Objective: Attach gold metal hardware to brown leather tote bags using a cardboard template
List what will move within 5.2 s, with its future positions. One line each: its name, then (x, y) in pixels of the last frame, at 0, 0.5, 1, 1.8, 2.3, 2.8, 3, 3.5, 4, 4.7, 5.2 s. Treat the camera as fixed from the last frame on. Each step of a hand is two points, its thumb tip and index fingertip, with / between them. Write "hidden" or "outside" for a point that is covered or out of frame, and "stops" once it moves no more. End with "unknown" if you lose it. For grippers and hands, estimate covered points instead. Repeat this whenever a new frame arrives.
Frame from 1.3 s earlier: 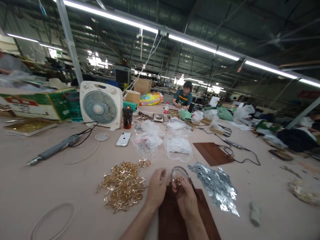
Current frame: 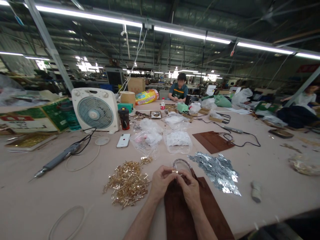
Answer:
thin white tape roll: (66, 225) (66, 225) (66, 225) (66, 225) (66, 225) (65, 233) (64, 237) (117, 224) (112, 232) (108, 235) (85, 228)
gold clasp base plate: (176, 172) (175, 171) (177, 173) (175, 178) hidden hidden hidden hidden hidden hidden (148, 208)
left hand: (177, 174)/(173, 171) (176, 175)/(175, 172) (179, 176)/(177, 173) (177, 182)/(176, 175) (160, 205)/(156, 194) (73, 234)/(73, 218) outside/(76, 228) (123, 239)/(128, 224) outside/(125, 220) (128, 238)/outside (103, 217)/(109, 213)

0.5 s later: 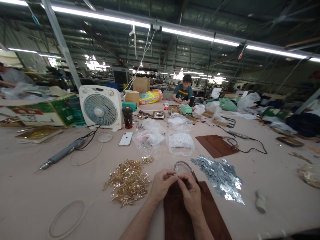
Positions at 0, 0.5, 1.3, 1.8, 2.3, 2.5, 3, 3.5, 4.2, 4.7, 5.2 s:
thin white tape roll: (66, 219) (66, 219) (66, 219) (66, 219) (65, 226) (65, 229) (116, 221) (111, 230) (107, 232) (85, 222) (78, 217)
gold clasp base plate: (176, 173) (178, 175) (177, 180) hidden hidden hidden hidden hidden hidden (147, 208) hidden
left hand: (178, 177)/(176, 174) (181, 179)/(179, 176) (178, 184)/(178, 178) (159, 206)/(156, 195) (73, 227)/(74, 211) (72, 237)/(76, 221) (121, 238)/(127, 223) (121, 239)/(123, 219) (125, 237)/outside (103, 213)/(109, 210) (77, 196)/(79, 183)

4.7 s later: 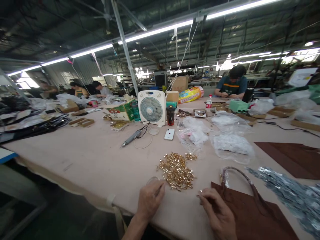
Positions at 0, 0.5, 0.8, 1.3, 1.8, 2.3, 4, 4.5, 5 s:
thin white tape roll: (153, 185) (151, 179) (149, 175) (147, 169) stops
gold clasp base plate: (199, 195) hidden hidden hidden (245, 188) (246, 183) hidden (238, 180) (238, 181)
left hand: (163, 184)/(166, 184) (144, 167)/(145, 159) (147, 168)/(145, 156) (199, 191)/(204, 179) (234, 171)/(232, 171) (241, 180)/(237, 180) (227, 176)/(230, 175) (235, 176)/(232, 176) (239, 178)/(235, 185)
right hand: (202, 199)/(202, 200) (221, 187)/(219, 187) (227, 182)/(224, 185) (233, 184)/(229, 187) (256, 187)/(253, 187) (256, 187)/(251, 184) unknown

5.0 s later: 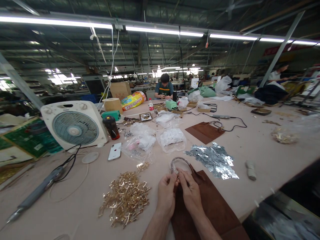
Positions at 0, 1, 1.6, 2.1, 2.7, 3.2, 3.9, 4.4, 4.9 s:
brown leather tote bag panel with handle: (205, 205) (205, 205) (205, 205) (205, 205) (205, 205) (205, 205) (205, 205) (197, 219) (198, 220)
gold clasp base plate: (178, 176) (180, 175) (179, 176) (190, 173) (186, 177) (183, 175) (180, 177) (194, 180) (194, 181)
left hand: (177, 173)/(177, 180) (179, 177)/(179, 180) (178, 173)/(177, 181) (183, 177)/(179, 172) (185, 178)/(187, 174) (180, 176)/(182, 176) (180, 177)/(180, 184) (169, 175)/(169, 172) (175, 181)/(177, 178)
right hand: (179, 175)/(177, 169) (182, 175)/(178, 176) (181, 176)/(177, 174) (194, 171)/(191, 174) (191, 171)/(186, 177) (184, 176)/(181, 174) (183, 179)/(180, 178) (195, 174)/(193, 174) (196, 177)/(193, 175)

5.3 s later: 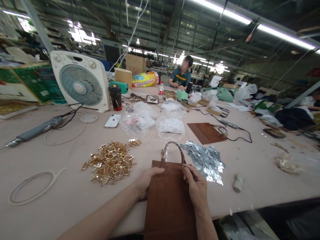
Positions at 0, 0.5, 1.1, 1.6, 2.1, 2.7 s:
gold clasp base plate: (183, 167) (180, 168) (177, 172) stops
right hand: (186, 169)/(183, 167) (181, 170)/(178, 168) (180, 177)/(175, 168) stops

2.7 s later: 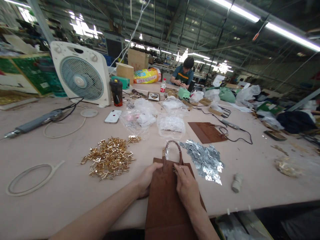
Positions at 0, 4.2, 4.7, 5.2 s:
brown leather tote bag panel with handle: (171, 198) (172, 190) (173, 201) (175, 203)
left hand: (164, 166)/(172, 170) (159, 154)/(163, 156) (158, 157)/(165, 151) unknown
right hand: (180, 174)/(173, 164) (73, 167)/(71, 169) unknown

